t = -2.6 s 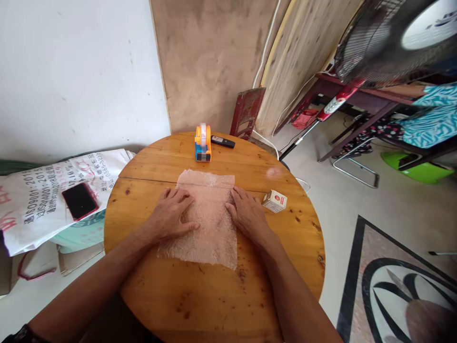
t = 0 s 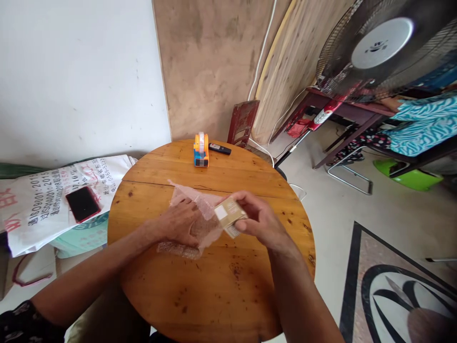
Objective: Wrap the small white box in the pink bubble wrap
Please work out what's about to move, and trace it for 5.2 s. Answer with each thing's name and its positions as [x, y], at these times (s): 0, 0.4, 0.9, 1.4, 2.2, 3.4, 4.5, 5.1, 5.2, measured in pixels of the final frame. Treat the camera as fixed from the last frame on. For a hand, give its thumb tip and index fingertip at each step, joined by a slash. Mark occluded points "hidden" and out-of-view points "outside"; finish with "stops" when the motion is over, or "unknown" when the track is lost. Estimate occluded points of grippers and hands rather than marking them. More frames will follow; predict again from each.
small white box: [231, 216] [208, 222] [217, 221] [218, 201] [201, 212] stops
left hand: [200, 241]/[211, 212] [198, 227]/[206, 212] [193, 206]/[205, 188] [196, 219]/[209, 186] [188, 204]/[201, 181] [194, 220]/[205, 209] [183, 255]/[186, 253] [182, 254]/[184, 258] [183, 252]/[186, 257]
right hand: [241, 220]/[235, 202] [206, 226]/[202, 216] [213, 214]/[214, 216] [219, 192]/[216, 194] [204, 222]/[195, 204] [216, 203]/[209, 195] [217, 205]/[211, 206] [215, 206]/[208, 207] [215, 209]/[208, 209]

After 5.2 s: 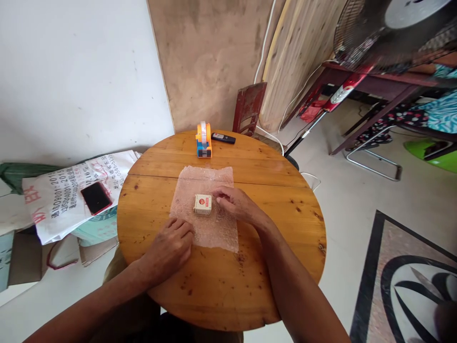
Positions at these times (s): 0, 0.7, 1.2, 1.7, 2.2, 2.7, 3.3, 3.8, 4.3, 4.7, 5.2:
pink bubble wrap sheet: [204, 209] [206, 194] [203, 194] [205, 197] [205, 197] [205, 195] [204, 195] [201, 195] [205, 193] [205, 192] [213, 192]
left hand: [188, 240]/[191, 244] [193, 192]/[194, 195] [200, 197]/[194, 198] [202, 198]/[196, 200] [202, 199]/[197, 200] [202, 199]/[197, 199] [189, 204]/[192, 198] [186, 207]/[176, 200] [199, 204]/[187, 205] [197, 203]/[196, 200] [200, 197]/[199, 199]
right hand: [218, 198]/[211, 199] [212, 203]/[211, 185] [212, 198]/[216, 199] [212, 202]/[219, 203] [215, 198]/[211, 195] [205, 205]/[202, 201] [204, 206]/[202, 203] [201, 211]/[203, 204] stops

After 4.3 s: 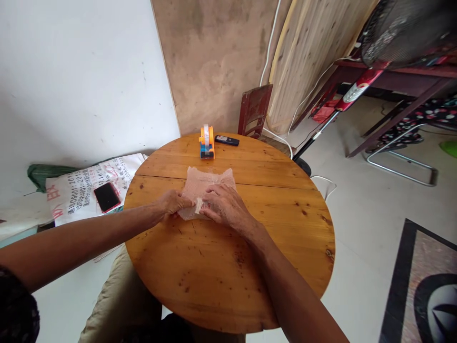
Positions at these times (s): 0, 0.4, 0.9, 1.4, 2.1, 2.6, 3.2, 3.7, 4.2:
small white box: [201, 206] [200, 206] [205, 207] [210, 208] [211, 210] [215, 211] hidden hidden hidden
pink bubble wrap sheet: [206, 193] [206, 193] [213, 192] [219, 197] [219, 198] [217, 194] [211, 193] [210, 193] [212, 197]
left hand: [200, 204]/[188, 204] [197, 203]/[197, 200] [200, 197]/[199, 199] [205, 209]/[206, 206] [207, 208]/[207, 208] [209, 209]/[212, 208] [208, 211]/[214, 196] [205, 210]/[212, 194] [207, 212]/[214, 185]
right hand: [201, 210]/[202, 203] [201, 210]/[202, 203] [202, 211]/[201, 203] [213, 206]/[210, 202] [231, 211]/[243, 201] [227, 208]/[232, 188] [216, 201]/[219, 181] [220, 206]/[214, 183] [214, 180]/[221, 187]

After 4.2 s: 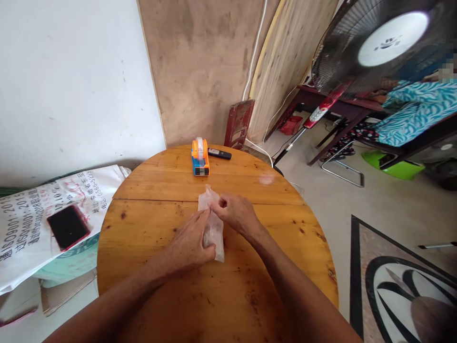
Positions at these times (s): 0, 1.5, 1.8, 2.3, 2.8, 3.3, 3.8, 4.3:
pink bubble wrap sheet: [212, 224] [212, 225] [210, 223] [210, 224] [212, 230] [213, 240] [214, 247] [213, 256]
left hand: [208, 244]/[214, 210] [209, 243]/[220, 230] [209, 243]/[215, 233] [207, 244]/[214, 233] [205, 242]/[209, 231] [206, 242]/[200, 218] [207, 242]/[208, 234] [203, 246]/[208, 244]
right hand: [213, 203]/[221, 211] [209, 201]/[212, 200] [208, 199]/[206, 197] [207, 197]/[210, 198] [214, 209]/[219, 216] [217, 230]/[220, 238] [216, 245]/[217, 253] [214, 260]/[209, 264]

